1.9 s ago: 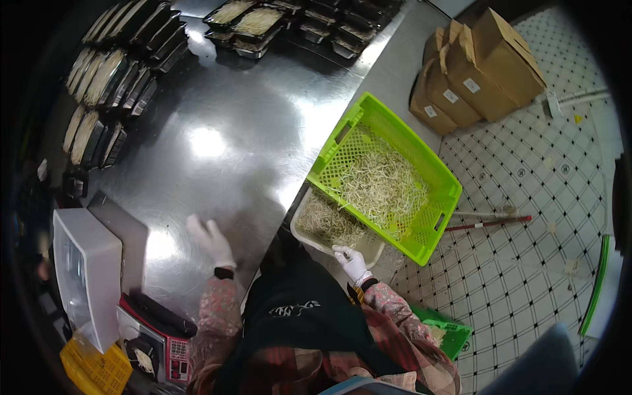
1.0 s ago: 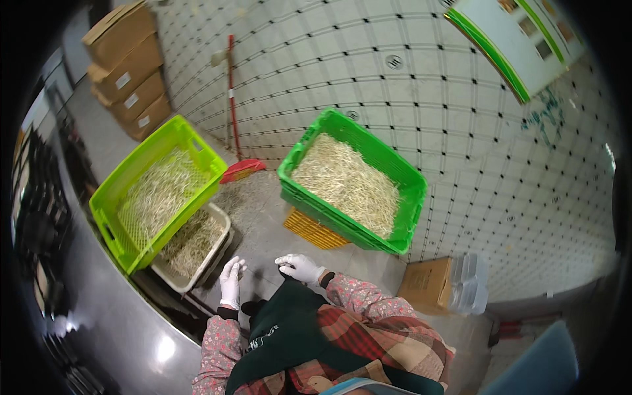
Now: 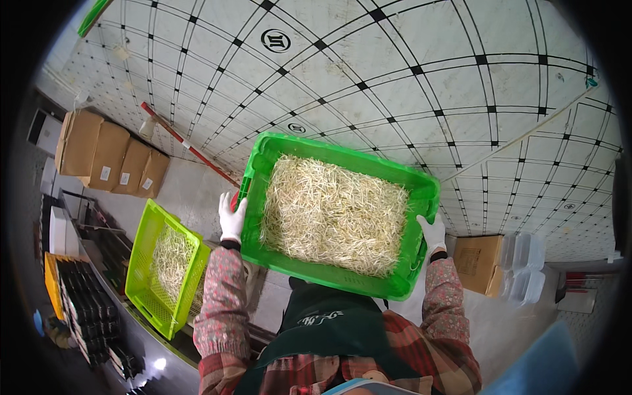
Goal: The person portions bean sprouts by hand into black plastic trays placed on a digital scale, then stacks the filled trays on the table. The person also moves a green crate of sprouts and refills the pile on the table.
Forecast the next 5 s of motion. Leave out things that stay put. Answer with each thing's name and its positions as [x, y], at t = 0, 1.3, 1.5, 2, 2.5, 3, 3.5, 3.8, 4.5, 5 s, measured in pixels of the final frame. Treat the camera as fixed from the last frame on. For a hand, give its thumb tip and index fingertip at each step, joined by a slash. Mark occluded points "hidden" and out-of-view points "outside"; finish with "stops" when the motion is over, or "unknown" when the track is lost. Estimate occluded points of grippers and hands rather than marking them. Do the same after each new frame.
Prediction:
dark green plastic crate of sprouts: [336, 216] [333, 222] [333, 223] [328, 234] [333, 220] [335, 211] [322, 202] stops
large bunch of bean sprouts: hidden hidden hidden hidden hidden hidden [298, 203] [298, 198] [295, 199] [294, 187]
left hand: [241, 202]/[226, 194] [237, 182]/[243, 188] [240, 185]/[245, 190] [227, 209]/[236, 212] [244, 179]/[248, 187] [242, 175]/[237, 171] [271, 216]/[263, 216] [282, 203]/[269, 210] [275, 201]/[274, 212] [288, 214]/[282, 207]
right hand: [419, 216]/[427, 213] [429, 236]/[431, 238] [427, 233]/[430, 236] [427, 249]/[429, 250] [425, 220]/[428, 222] [426, 211]/[442, 210] [310, 169]/[318, 162] [300, 164]/[316, 168] [292, 191]/[296, 179] [296, 203]/[302, 187]

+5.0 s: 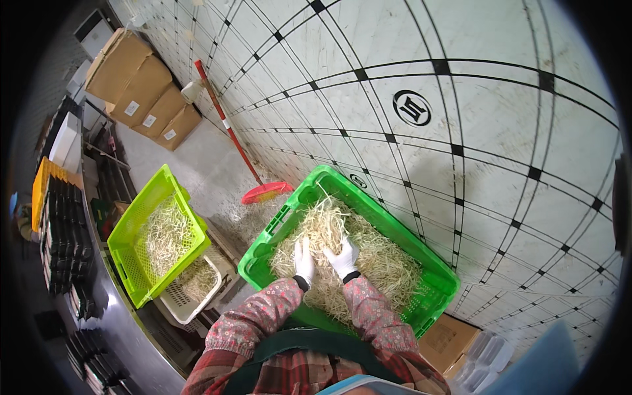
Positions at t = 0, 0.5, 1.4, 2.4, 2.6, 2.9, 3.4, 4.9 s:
large bunch of bean sprouts: [324, 227] [341, 239] [131, 298] outside outside [154, 391] [152, 390] [156, 394]
left hand: [305, 247]/[301, 236] [333, 264]/[322, 251] [159, 316]/[155, 292] outside/[180, 394] outside outside/[171, 390] outside/[192, 394] outside
right hand: [321, 247]/[334, 235] [347, 265]/[359, 247] [147, 314]/[130, 299] [140, 387]/[130, 381] [146, 379]/[130, 374] [161, 378]/[145, 383] [163, 379]/[147, 384] [159, 385]/[155, 384]

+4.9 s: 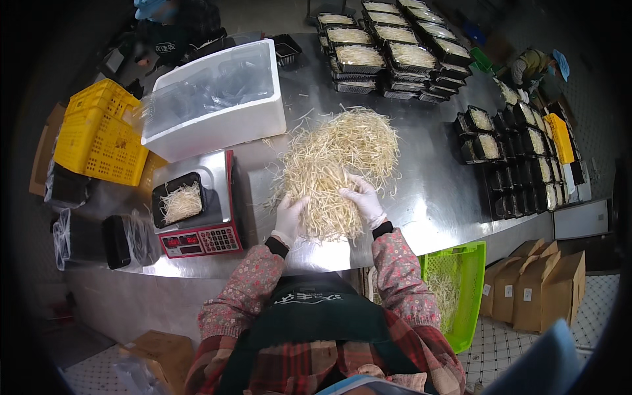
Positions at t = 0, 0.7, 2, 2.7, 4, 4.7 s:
left hand: [304, 198]/[304, 192] [268, 216]/[266, 212] [272, 216]/[271, 210] [263, 225]/[266, 220] [259, 225]/[263, 219] [267, 226]/[261, 215]
right hand: [342, 191]/[344, 175] [312, 220]/[312, 201] [352, 217]/[361, 201] [366, 210]/[371, 200] [287, 229]/[293, 228] [355, 263]/[357, 258]

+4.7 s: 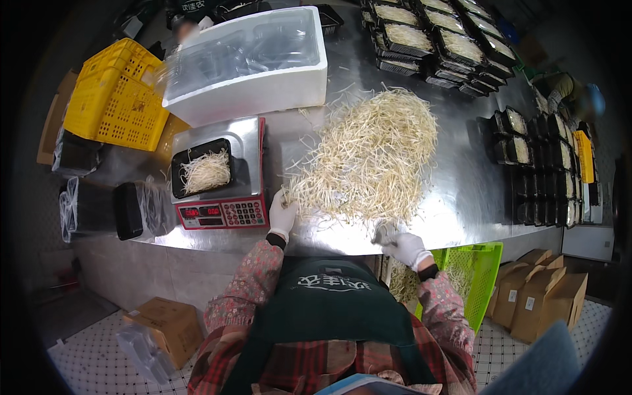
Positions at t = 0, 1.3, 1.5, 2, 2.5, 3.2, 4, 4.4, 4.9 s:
left hand: [292, 202]/[286, 190] [293, 198]/[290, 188] [292, 199]/[288, 189] [293, 201]/[288, 191] [321, 199]/[306, 176] [318, 216]/[325, 208] [324, 199]/[294, 173] stops
right hand: [382, 248]/[383, 243] [406, 198]/[418, 184] [396, 197]/[404, 180] [379, 203]/[401, 185] [354, 202]/[360, 186] [342, 203]/[346, 198] [366, 211]/[394, 185] [386, 195]/[391, 185] [406, 207]/[409, 202]

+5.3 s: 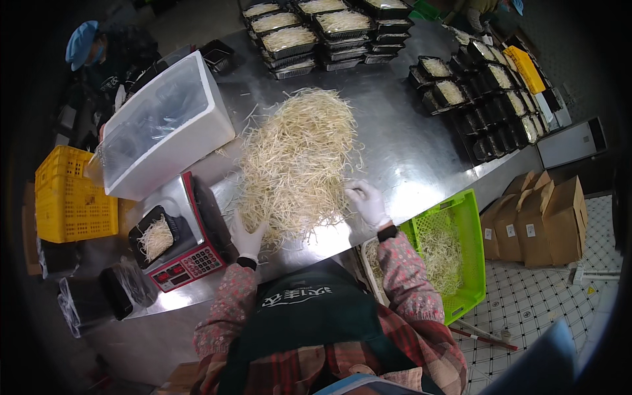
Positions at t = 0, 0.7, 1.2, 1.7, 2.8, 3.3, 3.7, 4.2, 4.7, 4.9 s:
left hand: [265, 224]/[236, 209] [261, 225]/[233, 211] [272, 221]/[236, 208] [262, 215]/[241, 200] [247, 227]/[236, 223] stops
right hand: [347, 193]/[348, 189] [360, 181]/[362, 184] [314, 211]/[331, 182] [316, 197]/[318, 181] [322, 178]/[326, 160] [304, 190]/[303, 166] [328, 174]/[328, 163] [319, 188]/[316, 180] [312, 184]/[307, 178] [319, 178]/[318, 173]

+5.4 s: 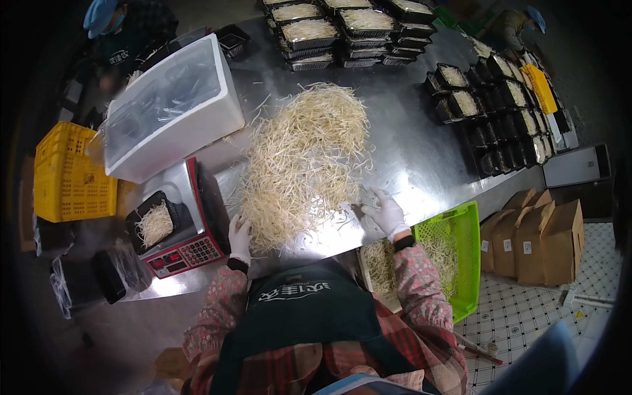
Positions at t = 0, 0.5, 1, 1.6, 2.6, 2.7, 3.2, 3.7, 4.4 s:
large bunch of bean sprouts: [303, 161] [300, 164] [302, 160] [304, 157] [303, 155] [303, 156] [312, 152] [314, 153] [310, 161]
left hand: [247, 222]/[238, 215] [248, 222]/[240, 214] [248, 222]/[240, 214] [256, 212]/[250, 209] [244, 228]/[233, 225] [245, 226]/[235, 222] [283, 203]/[274, 192] [295, 187]/[294, 175] [262, 213]/[260, 206]
right hand: [363, 214]/[371, 187] [330, 182]/[332, 167] [317, 220]/[319, 209] [283, 205]/[291, 183] [322, 192]/[316, 180] [332, 190]/[328, 173] [342, 191]/[340, 176] [315, 183]/[316, 174] [321, 196]/[320, 188]

